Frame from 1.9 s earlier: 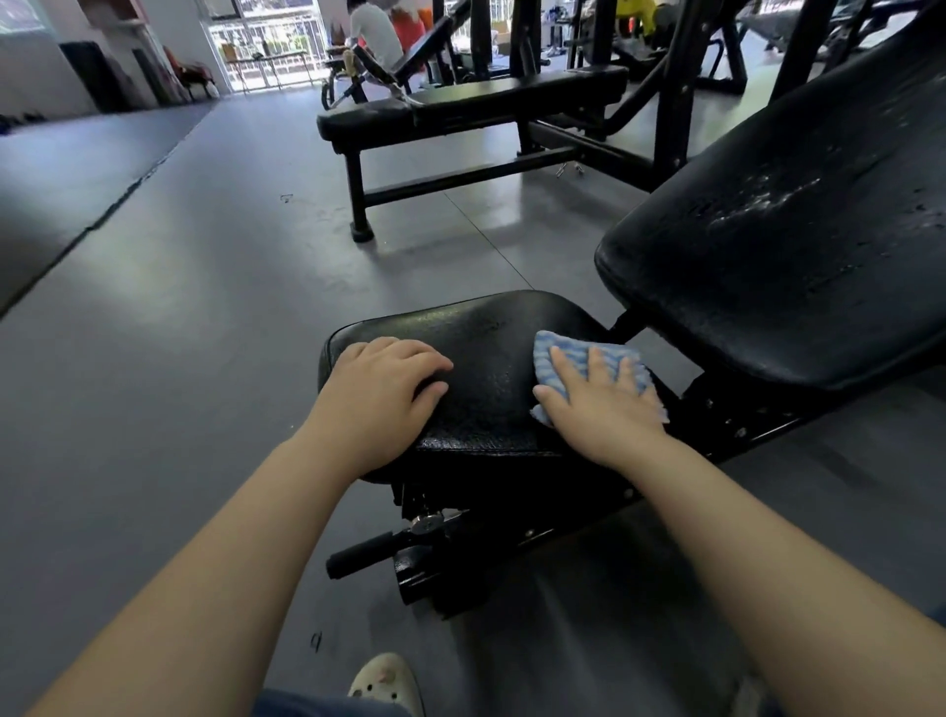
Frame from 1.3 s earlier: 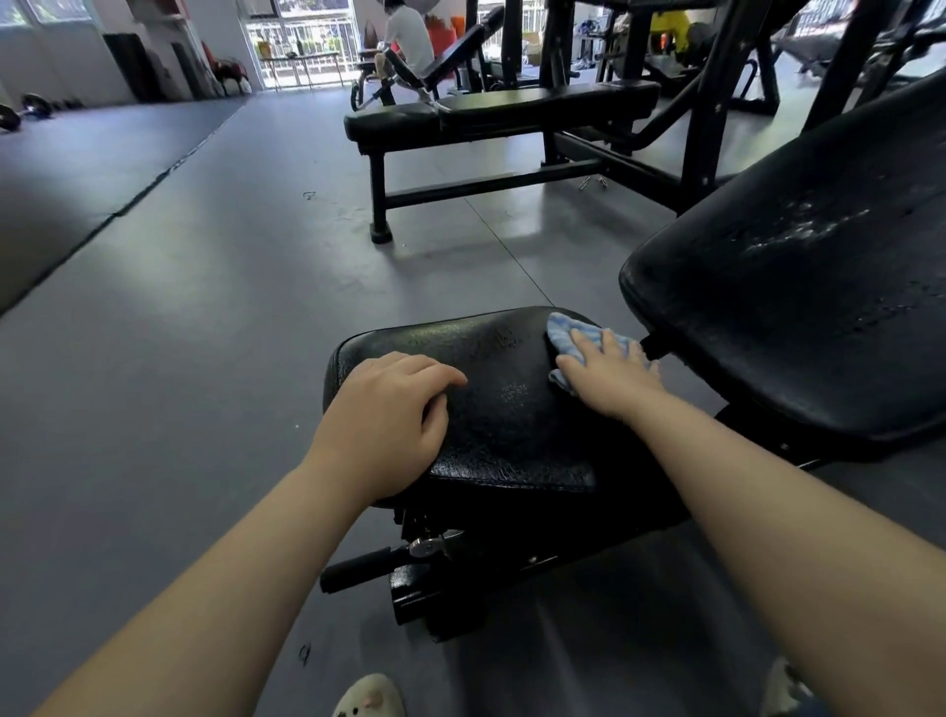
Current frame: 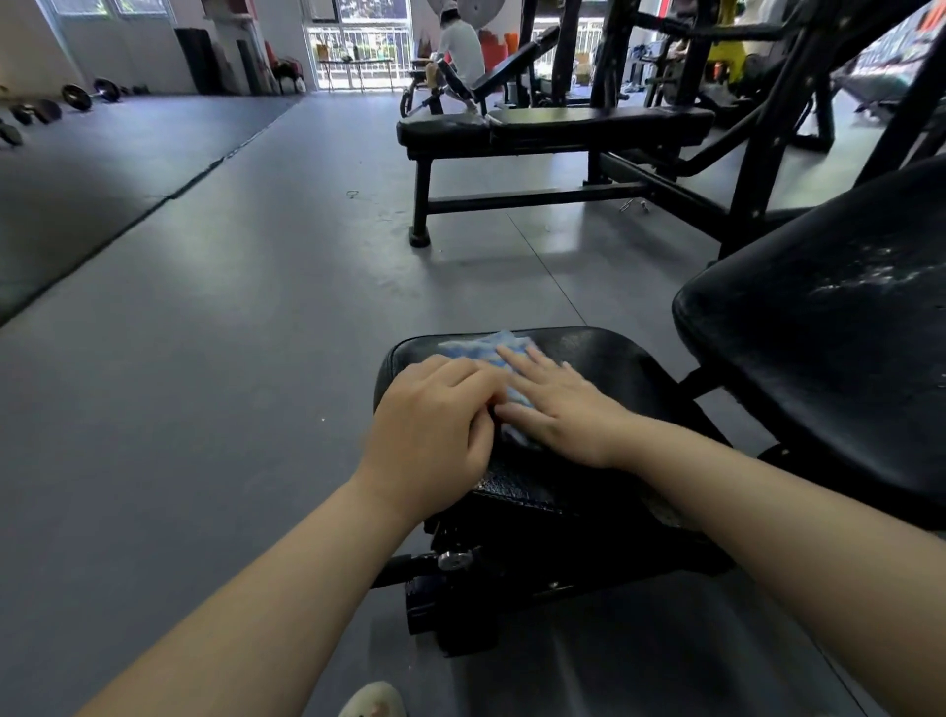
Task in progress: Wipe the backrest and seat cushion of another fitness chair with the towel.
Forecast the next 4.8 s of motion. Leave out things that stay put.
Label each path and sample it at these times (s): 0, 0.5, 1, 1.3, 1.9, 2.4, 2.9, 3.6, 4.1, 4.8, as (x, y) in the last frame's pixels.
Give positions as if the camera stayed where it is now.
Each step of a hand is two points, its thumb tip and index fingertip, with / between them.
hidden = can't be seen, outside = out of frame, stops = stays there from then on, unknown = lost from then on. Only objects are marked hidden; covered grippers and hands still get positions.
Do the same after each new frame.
blue and white wavy-striped towel: (495, 367) (457, 344) (417, 425) (465, 467) (468, 405) (486, 426) (628, 406) (706, 473) (694, 498) outside
left hand: (476, 406)/(490, 409) (369, 397)/(395, 380) (351, 381)/(384, 354) (436, 485)/(452, 446) (375, 380)/(400, 356) (390, 380)/(408, 376) (461, 429)/(475, 406) (550, 446)/(567, 440) (650, 460)/(668, 430) (751, 475)/(759, 426)
right hand: (496, 402)/(478, 351) (426, 351)/(422, 317) (405, 497)/(368, 414) (480, 500)/(433, 431) (444, 411)/(428, 361) (434, 467)/(423, 399) (566, 411)/(576, 370) (675, 487)/(675, 438) (657, 547)/(646, 469) outside

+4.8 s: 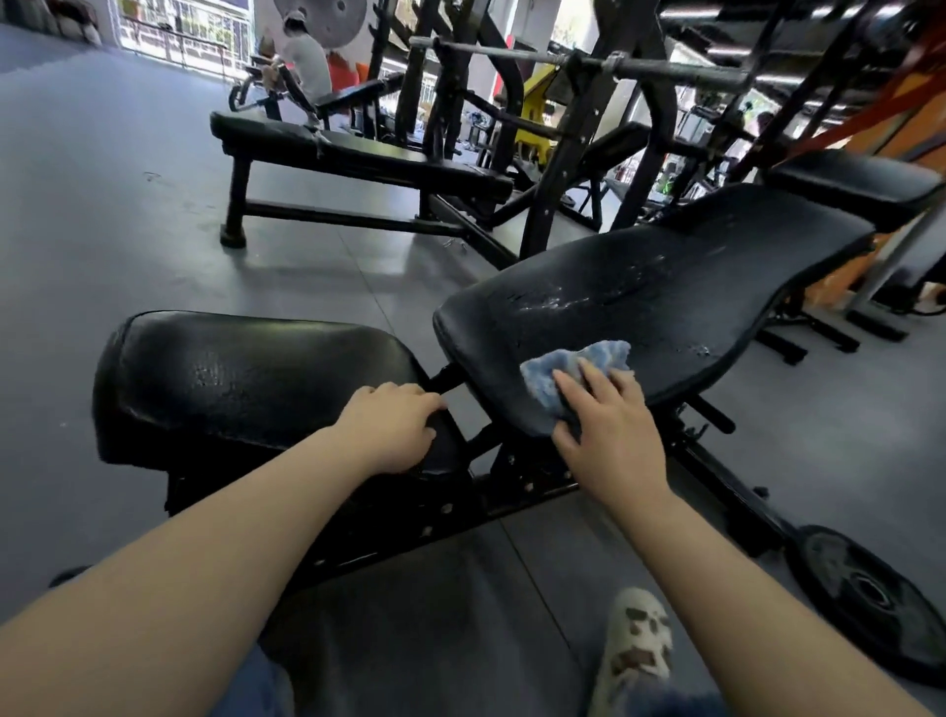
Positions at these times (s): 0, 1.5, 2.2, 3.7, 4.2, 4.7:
blue and white wavy-striped towel: (573, 374) (574, 405) (602, 390) (798, 262) (832, 224) (776, 201)
left hand: (436, 422)/(451, 391) (545, 420)/(543, 392) (557, 418)/(539, 385) (799, 275)/(802, 251) (818, 274)/(810, 216) (817, 273)/(805, 222)
right hand: (561, 433)/(560, 385) (598, 476)/(550, 450) (581, 449)/(569, 413) (795, 270)/(770, 256) (831, 219)/(825, 206) (776, 200)/(767, 186)

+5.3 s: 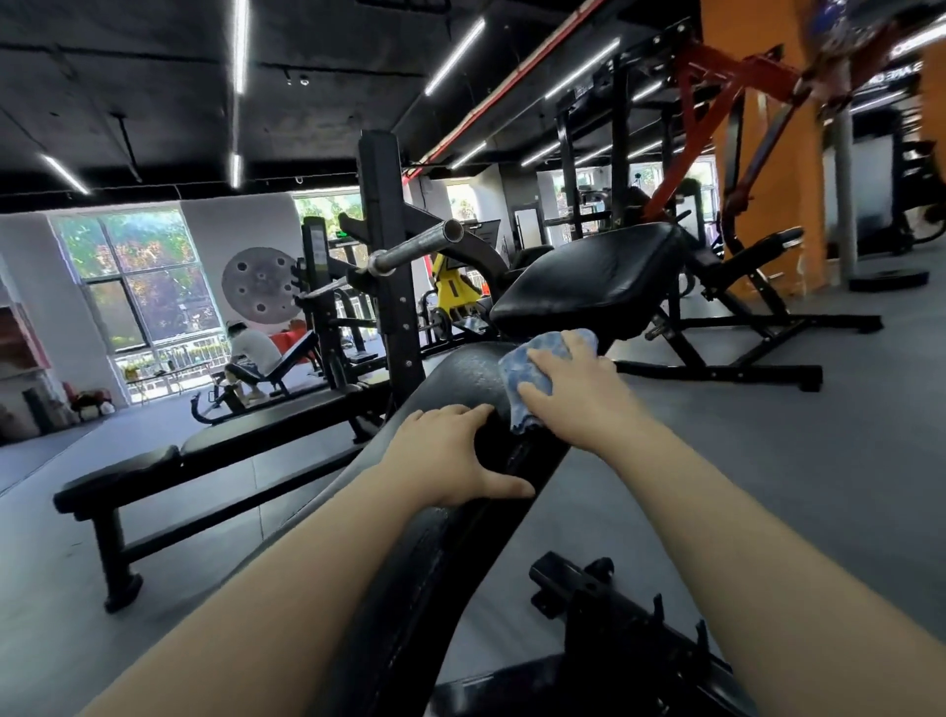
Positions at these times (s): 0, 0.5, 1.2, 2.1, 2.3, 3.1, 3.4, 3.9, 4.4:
blue and white wavy-striped towel: (540, 373) (554, 417) (574, 417) (426, 634) outside outside outside outside outside
left hand: (536, 487)/(495, 398) (568, 456)/(600, 405) (595, 439)/(617, 375) outside/(423, 708) outside outside outside outside outside
right hand: (521, 381)/(529, 343) (520, 485)/(518, 411) (602, 516)/(603, 436) (510, 645)/(469, 544) (472, 703)/(441, 583) outside/(411, 679) outside outside outside

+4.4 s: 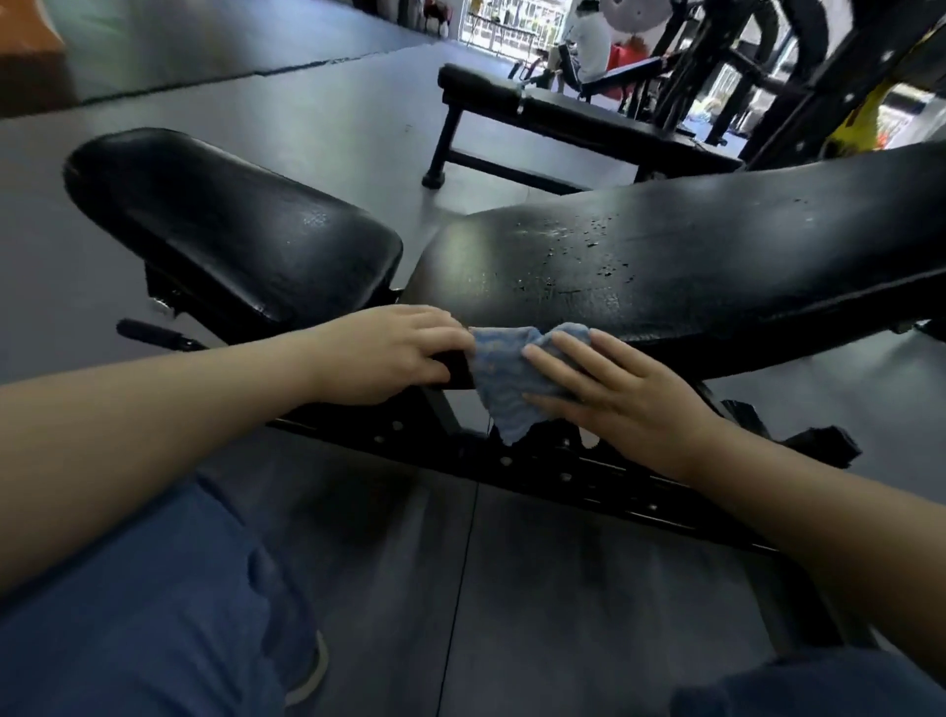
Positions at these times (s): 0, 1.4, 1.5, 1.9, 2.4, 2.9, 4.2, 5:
blue and white wavy-striped towel: (520, 373) (480, 366) (509, 365) (534, 356) (491, 331) (488, 343) (504, 338) (532, 329)
left hand: (437, 366)/(445, 370) (424, 334)/(459, 272) (436, 335)/(475, 273) (478, 276)/(488, 258) (467, 287)/(477, 243) (474, 273)/(455, 265) (535, 249)/(562, 251) (533, 260)/(537, 274)
right hand: (577, 386)/(538, 367) (523, 372)/(497, 373) (553, 374)/(516, 367) (557, 373)/(527, 319) (494, 345)/(479, 259) (534, 300)/(522, 280) (552, 295)/(527, 282) (597, 271)/(590, 265)

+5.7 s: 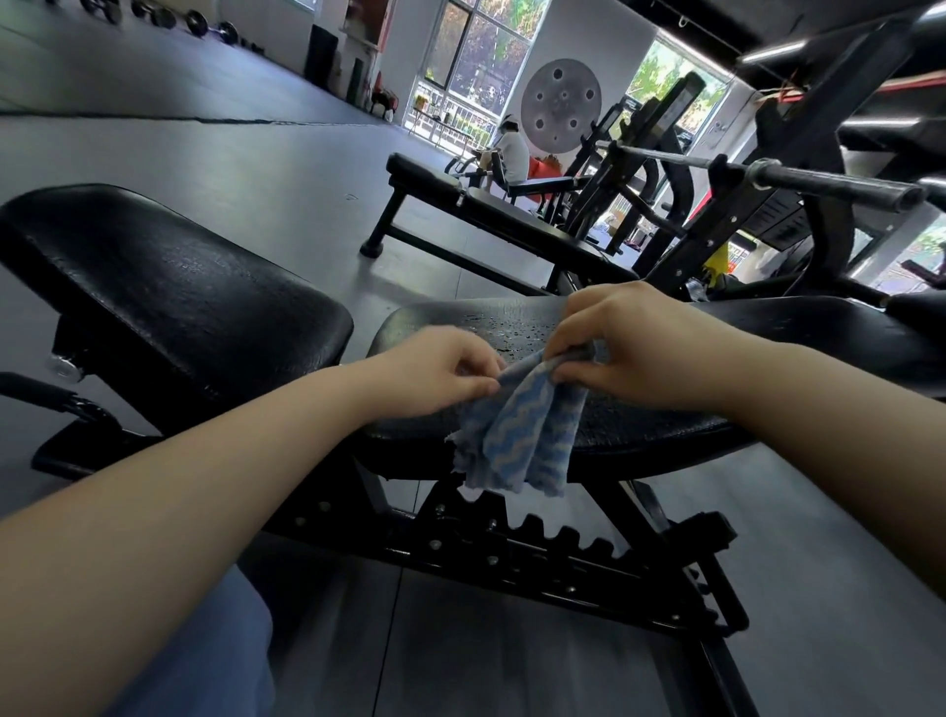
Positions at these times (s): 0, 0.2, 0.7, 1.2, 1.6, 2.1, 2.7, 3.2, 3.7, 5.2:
blue and white wavy-striped towel: (520, 424) (505, 397) (522, 378) (452, 415) (445, 416) (381, 382) (411, 380) (473, 399) (429, 318) (571, 369)
left hand: (501, 387)/(498, 393) (491, 344)/(478, 318) (529, 338)/(509, 331) (432, 381)/(437, 370) (510, 431)/(500, 385) (429, 385)/(422, 359) (454, 395)/(437, 355) (513, 397)/(522, 368) (446, 317)/(442, 300) (543, 340)/(570, 324)
right hand: (549, 377)/(542, 370) (547, 366)/(543, 360) (533, 313)/(561, 315) (507, 374)/(486, 340) (527, 426)/(528, 430) (530, 417)/(528, 421) (597, 422)/(605, 427) (579, 414)/(583, 420) (546, 394)/(545, 403) (517, 381)/(543, 343)

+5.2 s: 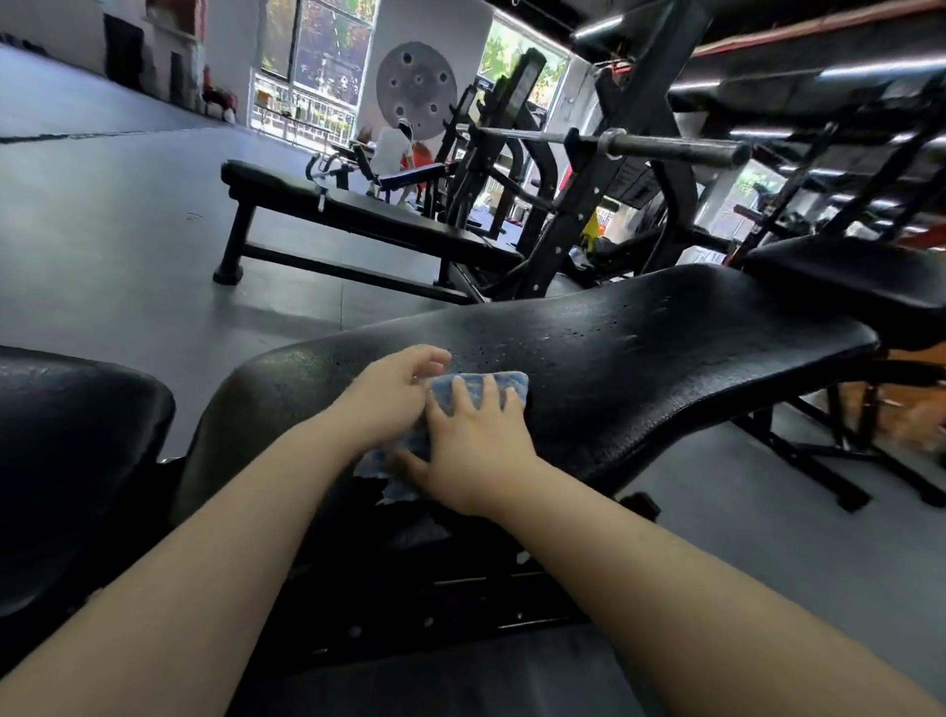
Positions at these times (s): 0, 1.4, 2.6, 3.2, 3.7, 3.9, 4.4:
blue and white wavy-striped towel: (458, 414) (706, 329) (733, 287) (695, 309) (664, 273) (650, 292) (695, 328)
left hand: (419, 384)/(449, 356) (634, 420)/(614, 381) (602, 394)/(603, 358) (614, 393)/(607, 362) (613, 384)/(603, 356) (607, 388)/(603, 356) (637, 401)/(649, 366)
right hand: (394, 448)/(421, 385) (678, 338)/(677, 303) (701, 293)/(719, 267) (673, 322)/(671, 289) (635, 281)/(650, 261) (634, 302)/(631, 279) (701, 307)/(698, 315)

